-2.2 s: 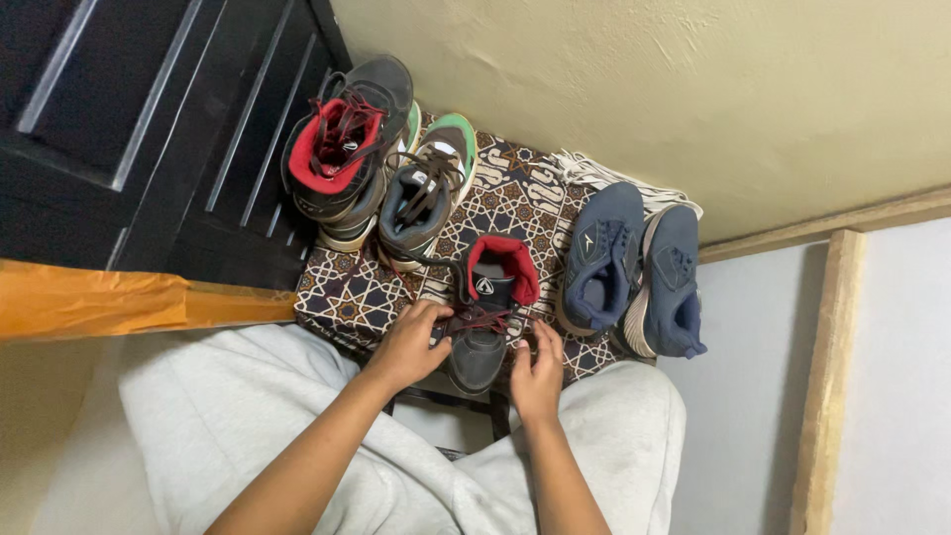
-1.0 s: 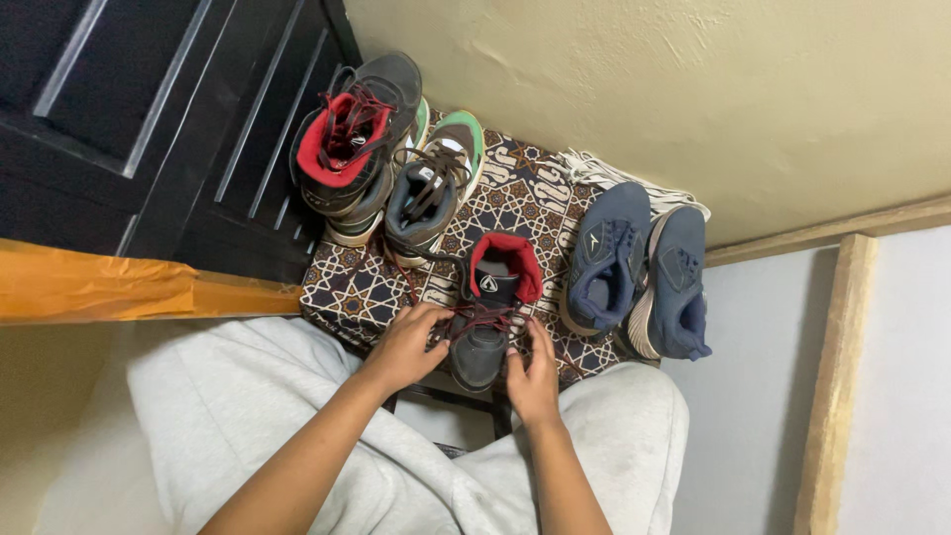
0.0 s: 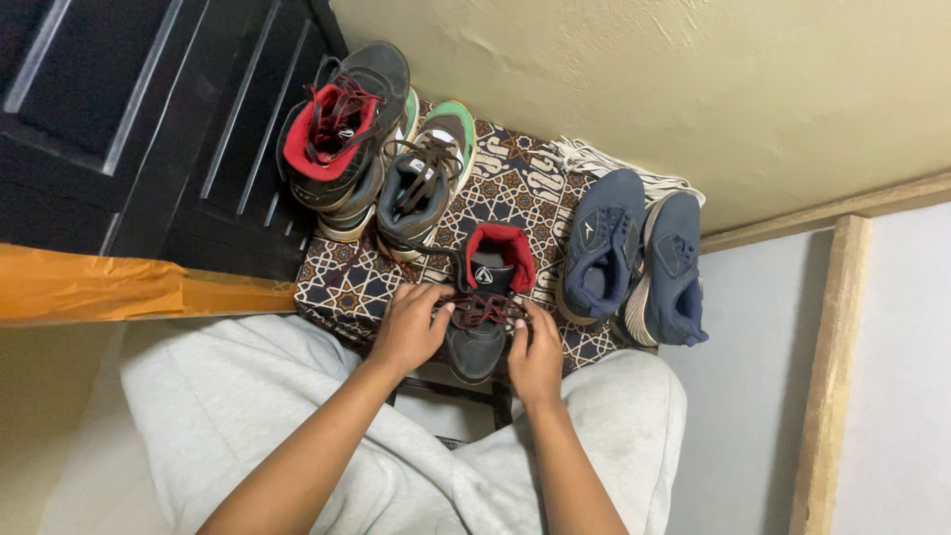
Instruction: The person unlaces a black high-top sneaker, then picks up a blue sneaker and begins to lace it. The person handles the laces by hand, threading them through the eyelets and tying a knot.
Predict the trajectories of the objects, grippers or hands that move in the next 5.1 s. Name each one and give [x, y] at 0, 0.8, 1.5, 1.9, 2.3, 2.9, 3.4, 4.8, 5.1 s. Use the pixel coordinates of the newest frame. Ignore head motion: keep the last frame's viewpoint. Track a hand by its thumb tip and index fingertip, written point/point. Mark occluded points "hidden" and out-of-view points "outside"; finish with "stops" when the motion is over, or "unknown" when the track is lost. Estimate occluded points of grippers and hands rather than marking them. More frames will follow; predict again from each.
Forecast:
dark red shoelace: [480, 309] [486, 309] [486, 314] [487, 315] [483, 315] [481, 322] [482, 341] [477, 327] [475, 315]
left hand: [450, 308]/[449, 292] [453, 309]/[451, 307] [456, 309]/[455, 304] [454, 305]/[453, 303] [445, 310]/[445, 304] [490, 389]/[500, 378] [433, 367]/[438, 356] [466, 343]/[458, 333] [459, 305]/[456, 298]
right hand: [522, 319]/[527, 299] [541, 345]/[544, 346] [519, 337]/[533, 307] [537, 327]/[539, 328] [530, 337]/[534, 336] [514, 339]/[512, 322] [554, 338]/[556, 323] [478, 370]/[489, 348] [489, 324]/[494, 315]

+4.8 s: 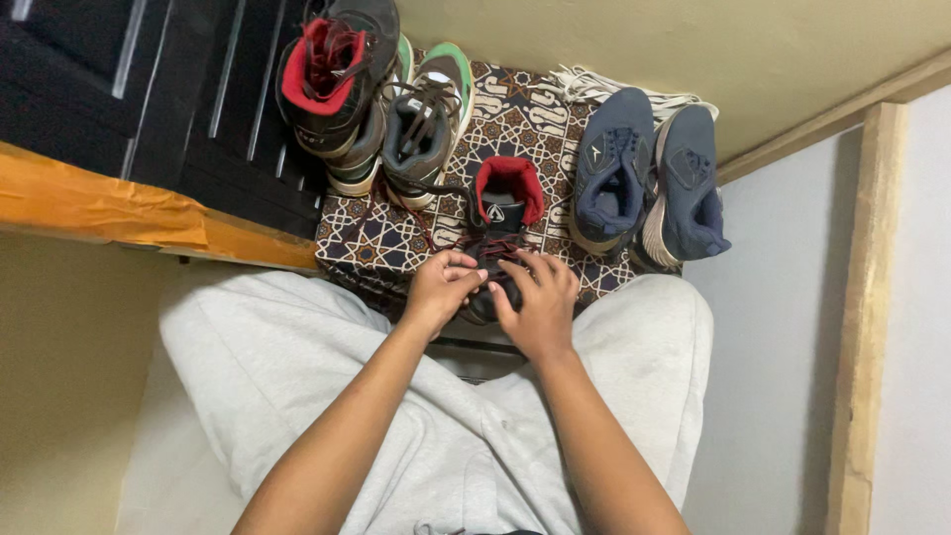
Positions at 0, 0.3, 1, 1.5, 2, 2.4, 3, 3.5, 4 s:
dark red shoelace: [492, 253] [489, 244] [488, 233] [484, 231] [485, 228] [473, 233] [457, 235] [478, 246] [478, 246]
left hand: [483, 274]/[475, 267] [473, 239]/[469, 234] [475, 228]/[466, 237] [475, 232]/[468, 232] [480, 233]/[470, 230] [458, 224]/[455, 225] [366, 226]/[371, 226] [427, 234]/[426, 210] [453, 233]/[449, 227]
right hand: [497, 289]/[505, 265] [503, 246]/[507, 237] [504, 227]/[508, 218] [492, 225]/[495, 224] [492, 223]/[492, 218] [485, 236]/[498, 210] [501, 252]/[499, 230] [518, 270]/[519, 219] [532, 266]/[512, 225]

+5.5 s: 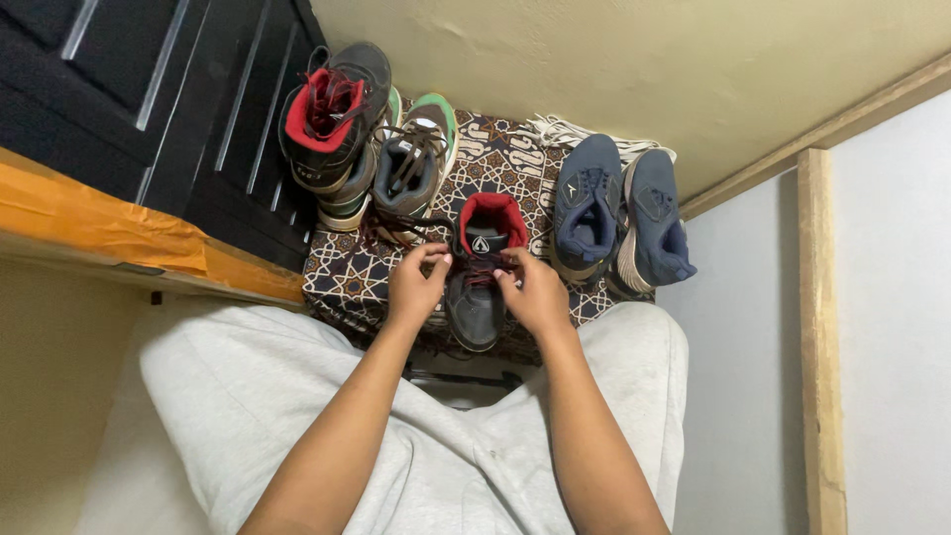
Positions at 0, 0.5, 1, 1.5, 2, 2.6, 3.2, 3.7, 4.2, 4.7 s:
dark red shoelace: [473, 269] [464, 268] [474, 270] [478, 272] [476, 270] [463, 265] [474, 252] [491, 263] [495, 270] [499, 268]
left hand: [446, 258]/[442, 248] [392, 232]/[387, 232] [448, 260]/[420, 233] [460, 265]/[445, 240] [447, 278]/[461, 266] [430, 246]/[429, 235] [405, 253]/[421, 234] [486, 280]/[490, 263] [472, 300]/[487, 269] [496, 268]/[497, 261]
right hand: [498, 274]/[505, 255] [505, 276]/[507, 253] [501, 275]/[506, 253] [502, 264]/[511, 239] [493, 274]/[503, 264] [471, 290]/[477, 300] [537, 256]/[529, 252] [499, 276]/[499, 251] [507, 284]/[507, 278] [522, 255]/[514, 270]

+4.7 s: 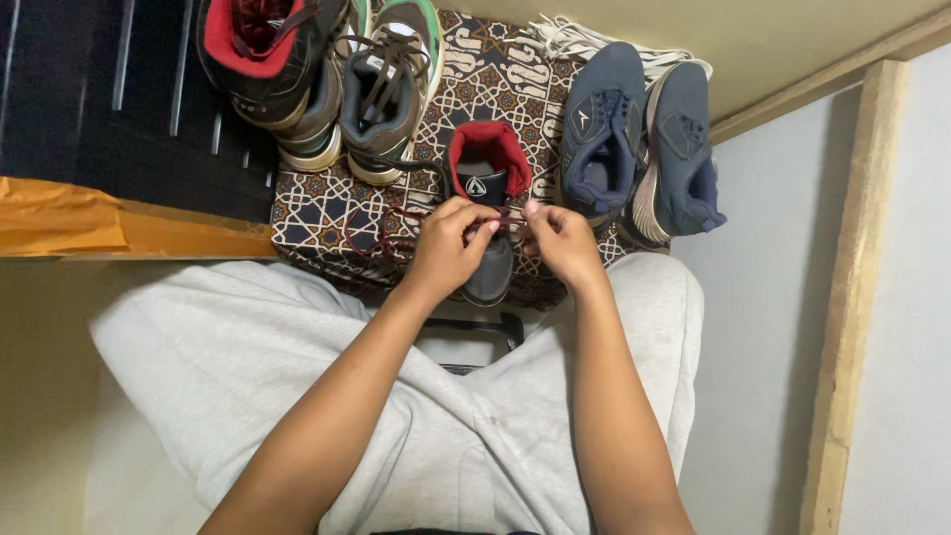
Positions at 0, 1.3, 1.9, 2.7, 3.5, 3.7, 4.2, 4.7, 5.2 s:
black high-top sneaker with red lining: [484, 211] [484, 209] [484, 208] [484, 213] [482, 230] [478, 226] [486, 216] stops
dark red shoelace: [499, 221] [499, 215] [500, 214] [502, 216] [491, 216] [480, 224] stops
left hand: [494, 224]/[495, 216] [492, 205]/[495, 194] [493, 203]/[496, 196] [497, 217]/[503, 200] [477, 248]/[477, 192] [421, 214]/[409, 181] [430, 234]/[420, 206] [447, 230]/[431, 209] [456, 245]/[434, 216]
right hand: [527, 203]/[518, 220] [511, 212]/[511, 215] [508, 208]/[509, 212] [511, 204]/[508, 204] [538, 226]/[529, 226] [529, 224]/[537, 209] [530, 220]/[534, 217] [521, 212]/[529, 198] [528, 221]/[531, 221]

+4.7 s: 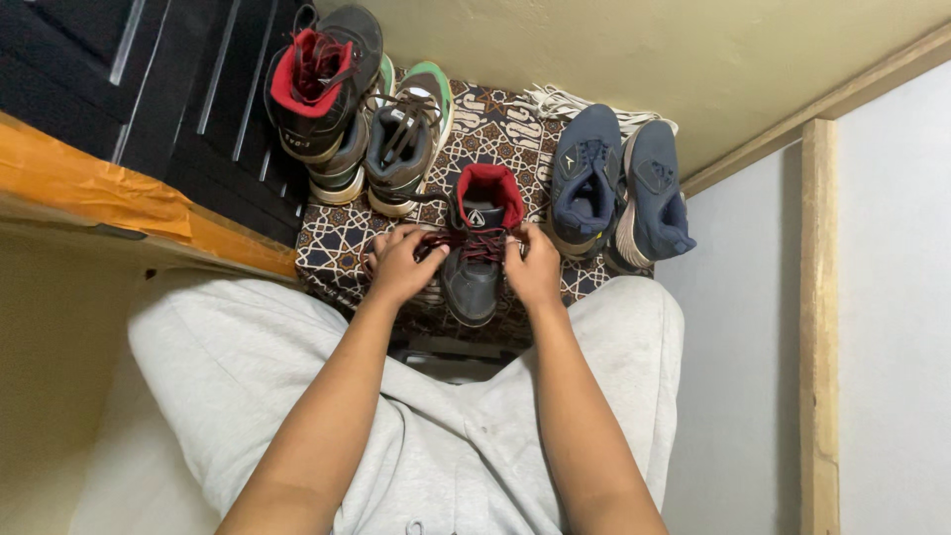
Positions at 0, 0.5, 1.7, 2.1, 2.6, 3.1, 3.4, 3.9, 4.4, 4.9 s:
left hand: [446, 253]/[433, 237] [454, 268]/[434, 244] [439, 231]/[436, 234] [452, 241]/[447, 235] [446, 238]/[442, 237] [451, 240]/[446, 239] [446, 236]/[440, 235] [453, 243]/[445, 245] [463, 251]/[474, 255] [462, 249]/[478, 247]
right hand: [511, 237]/[518, 226] [517, 248]/[520, 249] [520, 273]/[529, 270] [504, 241]/[512, 235] [523, 272]/[531, 273] [508, 243]/[515, 244] [522, 250]/[529, 253] [507, 260]/[515, 263] [500, 250]/[489, 257] [501, 244]/[492, 258]

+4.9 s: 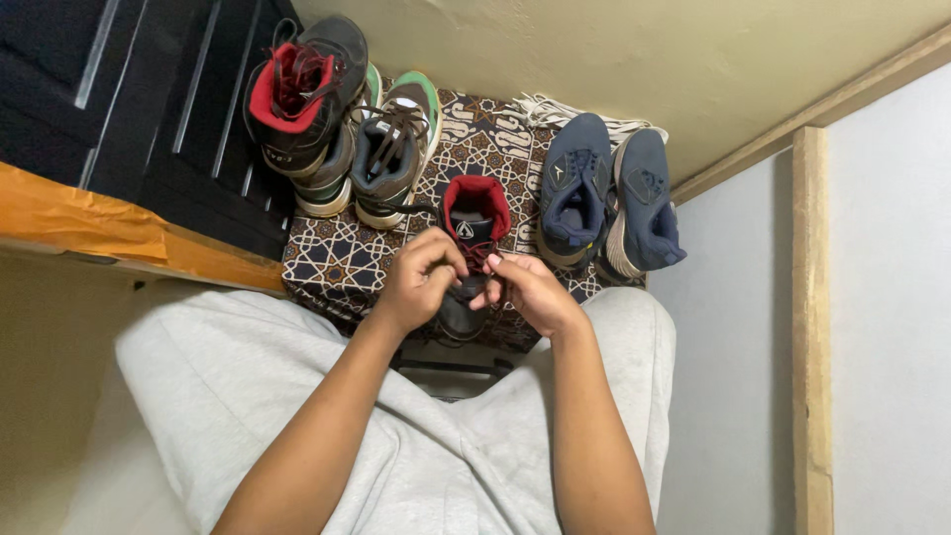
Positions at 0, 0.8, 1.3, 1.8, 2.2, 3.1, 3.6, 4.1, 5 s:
dark red shoelace: [477, 260] [487, 249] [502, 250] [520, 281] [519, 274] [502, 264] [477, 281] [490, 270] [500, 265]
left hand: [454, 264]/[470, 262] [450, 233]/[450, 245] [473, 246]/[477, 228] [514, 287]/[517, 273] [510, 289]/[501, 264] [529, 312]/[520, 311] [497, 282]/[499, 257] [487, 279]/[480, 246] [506, 284]/[502, 270]
right hand: [494, 256]/[485, 271] [554, 261]/[538, 253] [557, 272]/[538, 261] [545, 284]/[522, 276] [537, 238]/[525, 222] [540, 238]/[535, 216] [497, 290]/[490, 290] [527, 276]/[523, 276] [526, 271]/[523, 264]

